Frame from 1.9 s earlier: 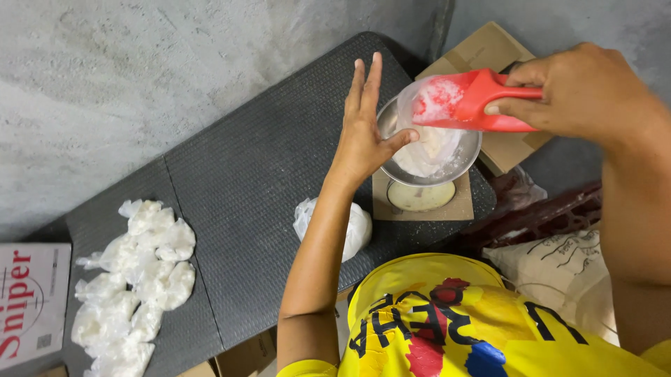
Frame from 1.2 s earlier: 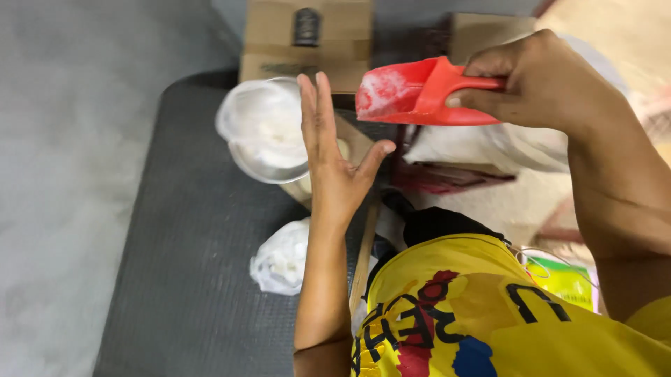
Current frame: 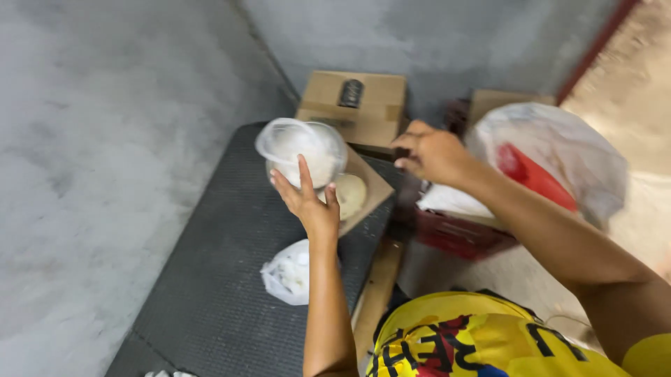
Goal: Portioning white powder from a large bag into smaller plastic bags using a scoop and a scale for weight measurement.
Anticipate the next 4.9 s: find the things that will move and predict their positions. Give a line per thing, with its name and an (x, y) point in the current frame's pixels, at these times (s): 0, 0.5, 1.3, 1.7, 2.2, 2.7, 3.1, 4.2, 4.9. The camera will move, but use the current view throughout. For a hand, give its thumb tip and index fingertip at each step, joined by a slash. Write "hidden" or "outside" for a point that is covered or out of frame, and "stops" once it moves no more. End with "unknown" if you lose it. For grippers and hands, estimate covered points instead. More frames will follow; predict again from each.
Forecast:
small clear plastic bag: (299, 150) (283, 165) (271, 166) (270, 162) (275, 165) (265, 167) (304, 181) (299, 177) (295, 176)
left hand: (334, 184)/(304, 157) (269, 178)/(264, 175) (257, 168)/(210, 158) (268, 158)/(262, 158) (268, 169)/(228, 161) (296, 167)/(293, 163) (302, 175)/(305, 168) (298, 173)/(292, 168) (292, 172)/(286, 169)
right hand: (399, 163)/(395, 146) (315, 154)/(307, 148) (249, 154)/(249, 145) (256, 132)/(246, 109) (256, 147)/(256, 140) (245, 160)/(227, 147) (321, 152)/(320, 150) (300, 151)/(308, 157) (310, 166)/(293, 148)

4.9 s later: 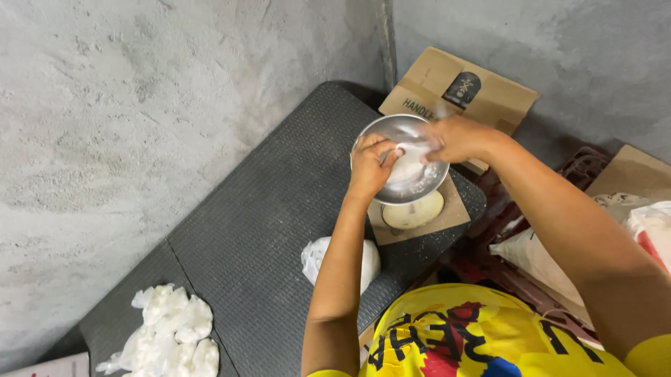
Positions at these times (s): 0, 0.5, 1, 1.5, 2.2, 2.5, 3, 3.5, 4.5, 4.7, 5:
small clear plastic bag: (409, 163) (413, 159) (414, 163) (463, 164) (399, 163) (400, 165) (397, 162) (400, 161) (404, 163) (404, 162) (392, 167)
left hand: (402, 155)/(398, 149) (403, 156)/(401, 148) (404, 147)/(403, 143) (428, 140)/(436, 132) (385, 143)/(389, 139) (384, 147)/(393, 144) (384, 151)/(386, 145) (389, 153)/(388, 150) (395, 158)/(390, 154) (394, 157)/(386, 153) (367, 168)/(350, 145)
right hand: (424, 158)/(412, 129) (422, 163)/(409, 157) (425, 145)/(415, 153) (412, 147)/(410, 152) (408, 143)/(401, 131) (393, 162)/(393, 149) (392, 157)/(396, 145) (396, 148)/(403, 134) (398, 142)/(399, 141) (400, 139)/(401, 137) (417, 137)/(417, 120)

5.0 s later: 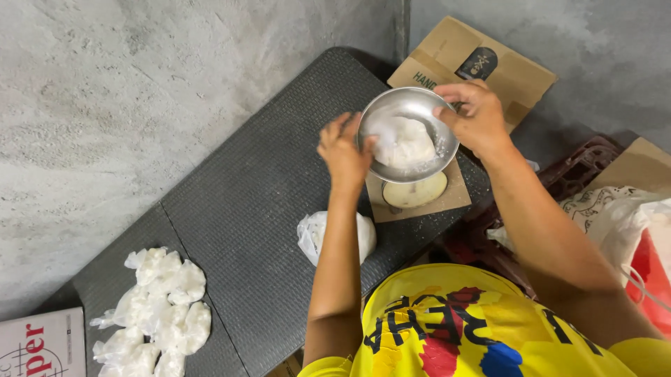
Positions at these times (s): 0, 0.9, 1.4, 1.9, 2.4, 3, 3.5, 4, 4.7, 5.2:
small clear plastic bag: (404, 143) (386, 139) (271, 285) outside outside outside (191, 369) outside stops
left hand: (377, 143)/(361, 116) (355, 166)/(350, 149) (260, 319)/(246, 313) outside outside outside outside (193, 348)/(176, 342) (254, 295)/(240, 287) (351, 228)/(350, 218)
right hand: (435, 113)/(436, 94) (407, 121)/(406, 119) (288, 250)/(286, 250) (216, 355)/(213, 355) (202, 372)/(199, 371) (208, 350)/(205, 347) (194, 341)/(190, 339) (197, 328)/(189, 321) (262, 285)/(255, 271) (369, 244)/(364, 229)

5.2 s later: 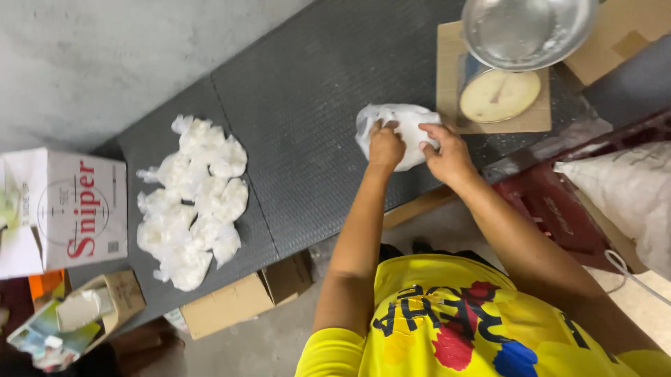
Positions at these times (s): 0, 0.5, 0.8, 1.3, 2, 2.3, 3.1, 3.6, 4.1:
small clear plastic bag: hidden (403, 122) (421, 116) (494, 132) (658, 198) (633, 180) (586, 21) (547, 21) (538, 22)
left hand: (399, 131)/(401, 120) (382, 113)/(390, 99) (395, 102)/(407, 82) (502, 144)/(481, 93) (635, 193)/(643, 175) (615, 140)/(620, 140) (555, 30)/outside (490, 40)/(508, 2) (497, 49)/(517, 2)
right hand: (421, 143)/(420, 125) (444, 140)/(450, 117) (432, 131)/(447, 96) (523, 135)/(527, 123) outside outside (649, 71)/outside (615, 35)/outside (585, 53)/outside

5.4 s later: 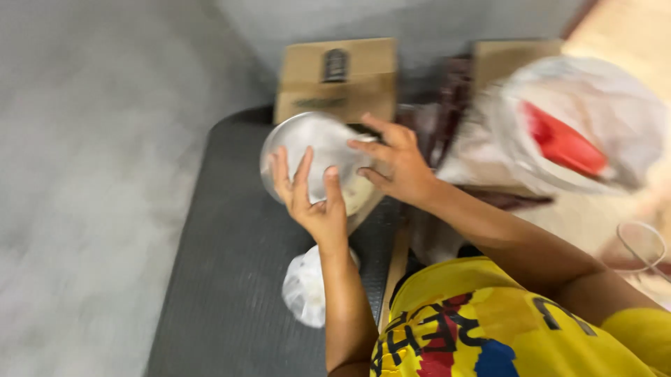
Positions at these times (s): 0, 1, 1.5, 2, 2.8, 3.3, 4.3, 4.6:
red plastic scoop: (563, 141) (549, 150) (534, 159) (534, 159) (511, 161) (516, 157) (561, 154) (560, 148)
large white sack of powder: (566, 128) (566, 128) (576, 141) (509, 139) (543, 143) (553, 136) stops
left hand: (336, 168)/(316, 151) (563, 166)/(507, 145) (544, 162)/(492, 148) (463, 167)/(457, 170) (488, 162)/(470, 151) (505, 174)/(486, 159) (509, 169)/(483, 150) (508, 167)/(485, 151)
right hand: (364, 175)/(354, 144) (577, 181)/(571, 168) (668, 126)/outside (579, 99)/(570, 96) (537, 177)/(537, 173) (568, 151)/(573, 151) (613, 152)/(622, 147) (609, 149)/(619, 144)

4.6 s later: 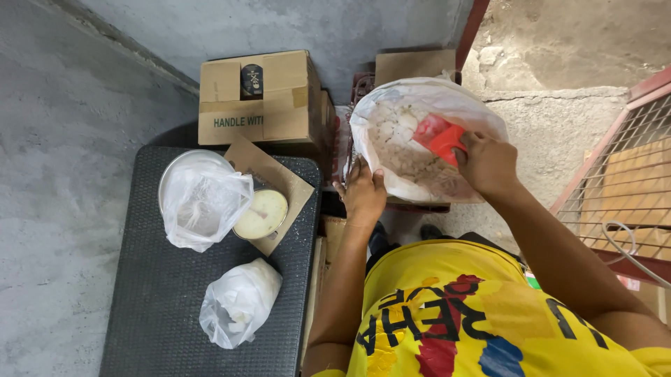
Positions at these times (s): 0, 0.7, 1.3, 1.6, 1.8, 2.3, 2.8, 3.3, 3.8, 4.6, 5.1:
red plastic scoop: (447, 140) (431, 142) (412, 154) (421, 150) (429, 148) (401, 137) (250, 178) (220, 165) (257, 163) (447, 118) (437, 140)
small clear plastic bag: (204, 203) (204, 203) (204, 203) (204, 203) (204, 203) (204, 203) (204, 203) (187, 192) (190, 185) stops
left hand: (380, 173)/(362, 158) (379, 172)/(362, 157) (378, 169)/(362, 156) (381, 169)/(358, 154) (376, 176)/(353, 160) (330, 193)/(302, 174) (209, 242)/(180, 237) (184, 241)/(165, 235) (176, 261)/(134, 260) (373, 185)/(342, 168) (402, 182)/(374, 161)
right hand: (455, 150)/(464, 144) (440, 152)/(447, 144) (424, 163)/(427, 154) (438, 156)/(441, 145) (455, 155)/(460, 144) (421, 156)/(427, 142) (236, 210)/(240, 193) (193, 199)/(193, 195) (229, 204)/(235, 192) (481, 134)/(487, 129) (461, 153)/(469, 144)

